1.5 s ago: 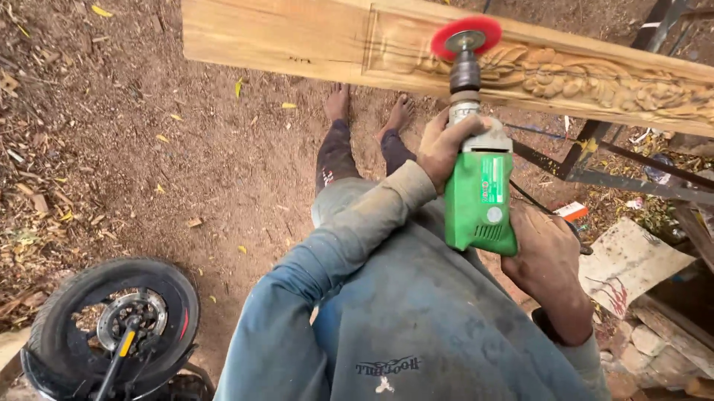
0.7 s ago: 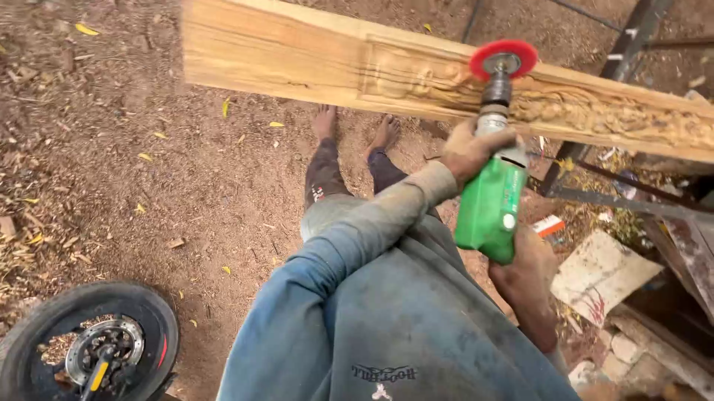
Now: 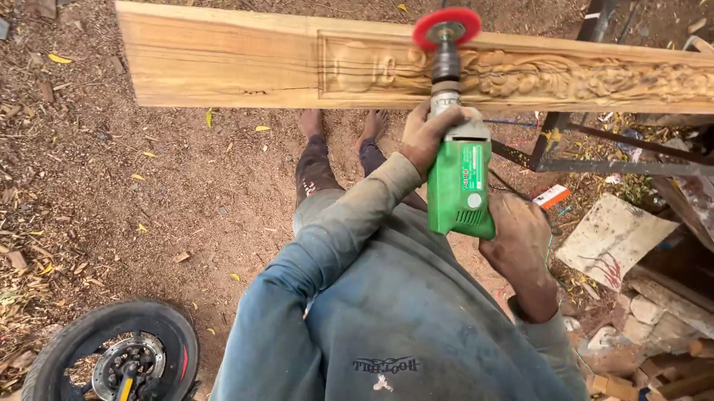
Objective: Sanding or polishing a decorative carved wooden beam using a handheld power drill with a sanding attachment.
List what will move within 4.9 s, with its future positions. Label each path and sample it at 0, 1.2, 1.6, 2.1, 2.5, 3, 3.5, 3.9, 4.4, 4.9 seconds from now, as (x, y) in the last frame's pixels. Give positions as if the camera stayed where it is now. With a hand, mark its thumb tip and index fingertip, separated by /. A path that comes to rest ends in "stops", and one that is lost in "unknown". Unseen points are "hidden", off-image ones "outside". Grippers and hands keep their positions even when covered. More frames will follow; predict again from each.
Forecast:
green power drill with red brush wheel: (457, 146) (490, 141) (511, 138) (524, 132) (518, 149) (508, 159) (471, 170) (466, 169) (472, 161) (460, 160)
left hand: (461, 115)/(462, 107) (496, 113)/(492, 105) (503, 105)/(498, 95) (517, 100)/(506, 91) (515, 115)/(504, 106) (505, 119)/(496, 111) (477, 136)/(469, 126) (471, 131)/(465, 125) (485, 122)/(481, 119) (477, 127)/(472, 122)
right hand: (485, 227)/(488, 203) (522, 227)/(528, 186) (558, 213)/(552, 179) (581, 196)/(571, 163) (555, 222)/(562, 188) (551, 231)/(548, 197) (509, 236)/(506, 213) (492, 246)/(496, 214) stops

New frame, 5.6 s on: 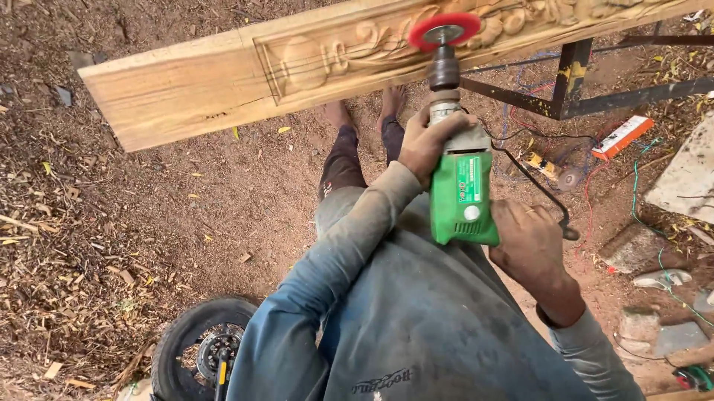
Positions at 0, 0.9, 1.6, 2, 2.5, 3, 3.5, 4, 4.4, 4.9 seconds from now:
green power drill with red brush wheel: (459, 157) (491, 145) (464, 157) (463, 158) (465, 152) (456, 156) (444, 159) (478, 137) (478, 144) (458, 137)
left hand: (463, 121)/(458, 113) (489, 103)/(485, 97) (462, 115)/(459, 106) (460, 115)/(456, 105) (467, 118)/(463, 110) (456, 114)/(452, 104) (449, 118)/(449, 111) (479, 94)/(473, 91) (481, 102)/(475, 95) (458, 98)/(456, 95)
right hand: (490, 243)/(490, 210) (532, 232)/(528, 196) (508, 233)/(504, 203) (509, 232)/(503, 204) (507, 233)/(503, 207) (505, 227)/(500, 201) (511, 235)/(503, 205) (516, 223)/(512, 195) (512, 222)/(511, 202) (512, 215)/(507, 186)

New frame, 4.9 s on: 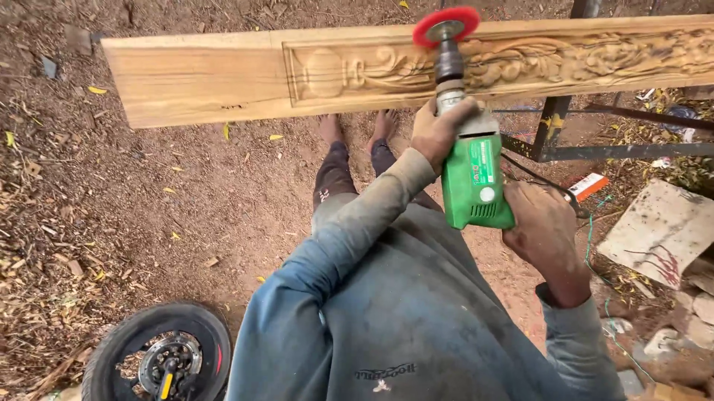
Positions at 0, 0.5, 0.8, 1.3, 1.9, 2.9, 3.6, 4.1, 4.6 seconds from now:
green power drill with red brush wheel: (467, 140) (500, 140) (517, 154) (508, 141) (511, 152) (531, 155) (484, 160) (490, 156) (494, 163)
left hand: (472, 103)/(468, 104) (504, 103)/(499, 105) (538, 118)/(526, 118) (524, 110)/(516, 110) (526, 118)/(519, 120) (553, 125)/(538, 130) (491, 126)/(481, 126) (498, 120)/(488, 118) (504, 126)/(498, 128)
right hand: (510, 217)/(509, 189) (528, 234)/(525, 202) (530, 230)/(538, 208) (521, 228)/(524, 210) (522, 231)/(526, 209) (533, 238)/(540, 217) (521, 241)/(523, 212) (531, 235)/(531, 215) (523, 247)/(528, 215)

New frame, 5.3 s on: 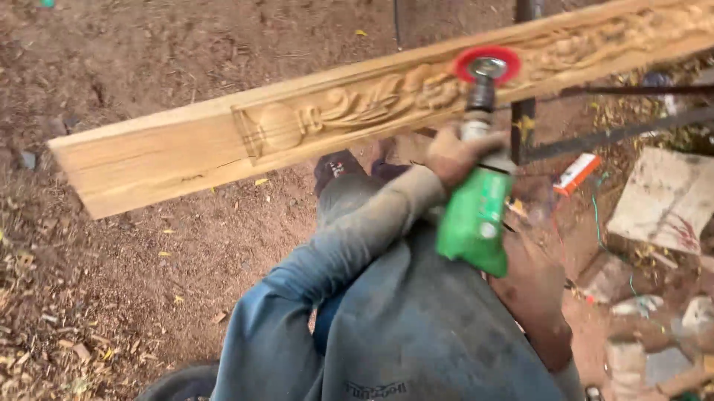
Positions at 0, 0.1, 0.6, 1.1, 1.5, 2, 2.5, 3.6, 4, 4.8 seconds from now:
green power drill with red brush wheel: (480, 175) (487, 172) (445, 182) (470, 147) (462, 150) (451, 147) (442, 157) (441, 139) (473, 121) (464, 135)
left hand: (497, 133)/(487, 135) (505, 137)/(484, 135) (455, 147)/(443, 143) (483, 112)/(462, 113) (452, 114)/(437, 117) (434, 113)/(428, 116) (430, 120)/(426, 117) (442, 102)/(436, 105) (462, 85)/(465, 89) (456, 98)/(457, 102)
right hand: (478, 259)/(487, 235) (480, 258)/(494, 228) (496, 262)/(491, 224) (512, 218)/(513, 187) (525, 207)/(509, 178) (536, 199)/(513, 170) (520, 211)/(502, 184) (502, 207)/(491, 171) (530, 208)/(513, 168) (538, 207)/(521, 175)

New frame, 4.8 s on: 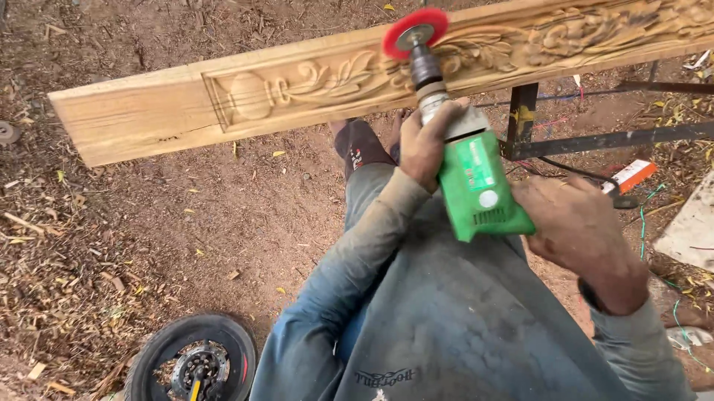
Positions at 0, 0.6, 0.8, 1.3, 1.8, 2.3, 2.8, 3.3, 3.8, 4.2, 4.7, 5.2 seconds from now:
green power drill with red brush wheel: (461, 144) (438, 165) (467, 165) (476, 151) (508, 157) (491, 148) (487, 145) (484, 155) (480, 153) (494, 150) (498, 148) (503, 160)
left hand: (456, 104)/(460, 108) (431, 126)/(436, 125) (471, 126)/(471, 128) (487, 121)/(484, 123) (520, 120)/(517, 125) (510, 113)/(509, 119) (513, 116)/(506, 126) (514, 117)/(505, 122) (500, 120)/(490, 120) (512, 113)/(507, 117) (515, 110)/(513, 117) (531, 120)/(523, 130)
right hand: (527, 228)/(513, 194) (500, 255)/(486, 209) (502, 265)/(496, 219) (507, 260)/(506, 215) (519, 264)/(524, 225) (491, 252)/(506, 215) (483, 233)/(497, 207) (500, 237)/(507, 206) (513, 242)/(517, 203) (529, 247)/(528, 204) (539, 248)/(535, 205) (520, 246)/(526, 219)

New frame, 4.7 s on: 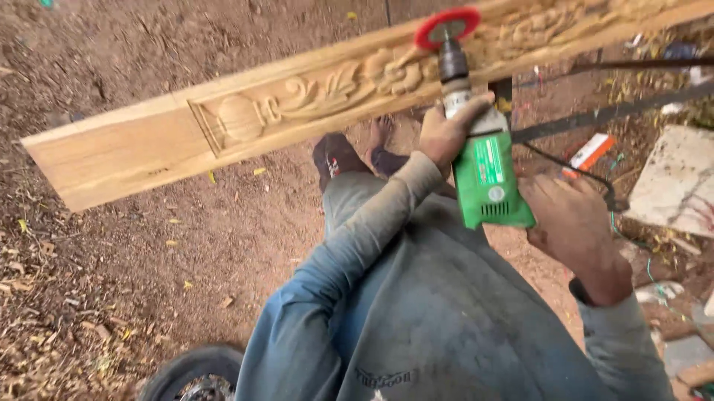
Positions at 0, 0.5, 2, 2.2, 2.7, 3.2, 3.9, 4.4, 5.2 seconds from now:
green power drill with red brush wheel: (477, 139) (485, 150) (515, 148) (516, 137) (515, 137) (517, 133) (523, 130) (538, 119) (535, 116)
left hand: (487, 101)/(487, 107) (505, 107)/(499, 116) (550, 118)/(520, 124) (547, 106)/(514, 111) (539, 98)/(514, 102) (532, 87)/(515, 97) (535, 89)/(518, 93) (543, 79)/(531, 86) (555, 72)/(537, 89)
right hand: (534, 229)/(523, 188) (516, 230)/(517, 203) (520, 227)/(528, 213) (529, 218)/(538, 192) (544, 220)/(545, 189) (555, 211)/(555, 176) (562, 208)/(564, 175) (567, 205)/(568, 173) (570, 200)/(570, 165)

